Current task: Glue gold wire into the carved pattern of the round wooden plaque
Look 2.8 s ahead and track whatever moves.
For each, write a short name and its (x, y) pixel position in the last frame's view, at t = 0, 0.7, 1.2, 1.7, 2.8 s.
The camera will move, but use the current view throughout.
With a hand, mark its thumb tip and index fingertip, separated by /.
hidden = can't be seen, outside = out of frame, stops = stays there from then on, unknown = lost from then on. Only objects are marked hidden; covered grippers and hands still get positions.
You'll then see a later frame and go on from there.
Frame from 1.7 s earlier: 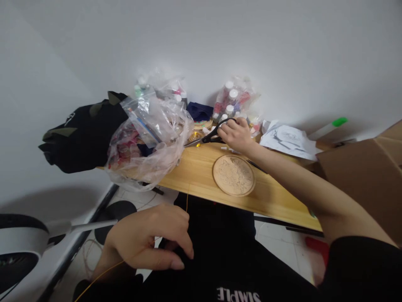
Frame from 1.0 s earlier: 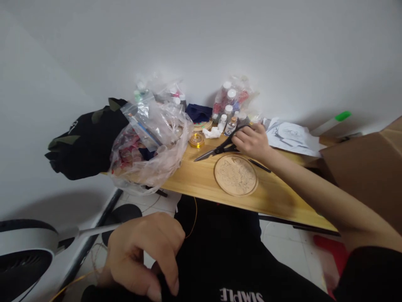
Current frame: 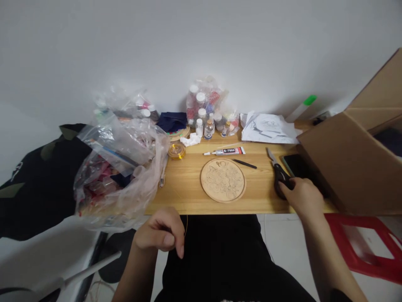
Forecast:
length of gold wire: (198, 243) (215, 233) (241, 223) (241, 210) (251, 202)
right hand: (280, 182)/(285, 183) (227, 218)/(229, 232) (267, 202)/(265, 219) (267, 189)/(267, 204) (295, 179)/(290, 194)

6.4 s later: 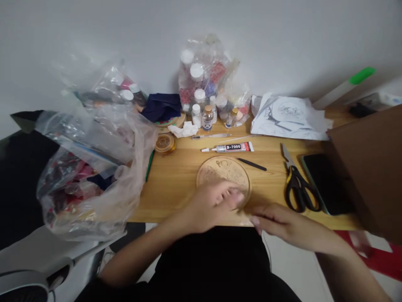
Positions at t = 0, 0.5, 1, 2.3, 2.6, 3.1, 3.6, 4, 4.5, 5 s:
length of gold wire: (267, 210) (256, 213) (235, 216) (241, 206) (242, 204) (240, 207) (236, 208) (236, 201) stops
left hand: (239, 194)/(242, 189) (257, 214)/(256, 228) (212, 173)/(216, 184) (222, 192)/(221, 196) (221, 194)/(220, 198) (225, 198)/(223, 203) (235, 205)/(232, 210) (232, 202)/(233, 203) (231, 203)/(234, 201) (232, 203)/(231, 205)
right hand: (249, 222)/(262, 236) (233, 235)/(250, 253) (243, 236)/(256, 251) (251, 212)/(243, 212) (252, 209)/(245, 209) (246, 213)/(239, 213) (237, 212)/(231, 211) (239, 207)/(235, 205) (238, 207)/(231, 207) (239, 207)/(233, 208)

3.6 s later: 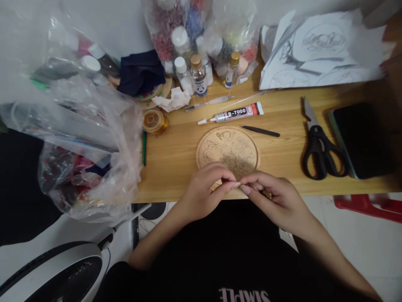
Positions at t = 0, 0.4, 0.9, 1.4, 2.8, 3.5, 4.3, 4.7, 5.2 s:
length of gold wire: (240, 185) (240, 178) (240, 178) (239, 180) (245, 172) (247, 162) (265, 164) (259, 165) (228, 202)
round carved wooden plaque: (227, 156) (227, 156) (227, 156) (227, 156) (227, 156) (227, 161) (239, 174) (240, 177) (239, 173)
left hand: (238, 182)/(235, 188) (235, 179)/(236, 180) (234, 180)/(237, 178) (235, 180)/(235, 182) (212, 158)/(211, 152) (199, 160)/(201, 145) (212, 185)/(210, 173) (210, 185)/(207, 175) (221, 202)/(222, 207)
right hand: (242, 189)/(235, 188) (243, 183)/(239, 182) (242, 184)/(235, 184) (244, 183)/(237, 185) (251, 176)/(244, 173) (250, 166)/(244, 161) (266, 167)/(260, 160) (261, 171)/(254, 165) (236, 208)/(229, 201)

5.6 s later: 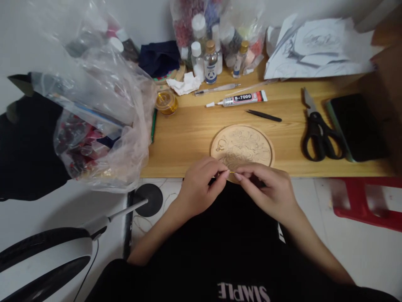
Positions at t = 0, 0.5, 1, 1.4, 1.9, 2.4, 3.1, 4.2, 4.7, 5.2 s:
length of gold wire: (232, 172) (237, 166) (237, 169) (235, 169) (246, 173) (244, 166) (247, 155) (246, 153) (252, 145) (252, 144)
left hand: (227, 171)/(227, 179) (228, 169)/(234, 168) (229, 167)/(233, 174) (226, 167)/(229, 174) (232, 160)/(240, 163) (224, 153)/(232, 149) (244, 149)/(249, 148) (222, 150)/(222, 153) (223, 157)/(220, 141) (223, 156)/(222, 140)
right hand: (238, 176)/(235, 175) (240, 166)/(239, 171) (242, 171)/(239, 174) (245, 177)/(236, 175) (263, 190)/(251, 182) (261, 182)/(253, 175) (253, 160)/(245, 160) (247, 156)/(244, 156) (254, 148)/(252, 146) (254, 144)/(252, 141)

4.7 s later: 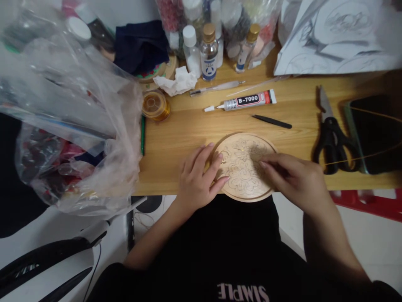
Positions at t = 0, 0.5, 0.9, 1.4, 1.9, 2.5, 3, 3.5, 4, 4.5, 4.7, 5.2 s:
left hand: (226, 174)/(222, 157) (225, 171)/(225, 154) (229, 174)/(229, 153) (229, 173)/(226, 155) (228, 171)/(224, 155) (224, 169)/(222, 154) (219, 170)/(223, 160) (224, 185)/(222, 162) (226, 186)/(221, 159) (228, 188)/(221, 157) (229, 188)/(223, 159) (231, 190)/(225, 159)
right hand: (261, 165)/(259, 161) (261, 158)/(259, 154) stops

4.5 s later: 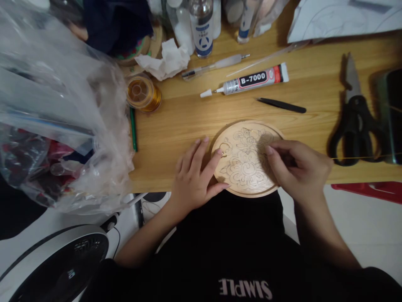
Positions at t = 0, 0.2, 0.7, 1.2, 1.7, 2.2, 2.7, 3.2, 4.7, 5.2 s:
length of gold wire: (266, 148) (265, 149) (266, 149) (266, 149) (265, 148) (266, 148) (271, 148) (268, 170) (287, 168) (303, 159)
left hand: (229, 184)/(220, 151) (230, 184)/(223, 152) (233, 186)/(226, 152) (233, 189)/(227, 157) (235, 190)/(227, 158) (232, 183)/(222, 156) (226, 178)/(225, 153) (235, 165)/(238, 154) (239, 160)/(239, 160) (250, 159)/(253, 159)
right hand: (267, 151)/(266, 146) (267, 152)/(265, 145) (267, 151)/(267, 145) (267, 152)/(266, 146) (267, 152)/(264, 145) (268, 152)/(266, 145) (270, 148)/(266, 144) (269, 175)/(262, 171) (295, 176)/(290, 174) (317, 172)/(313, 166)

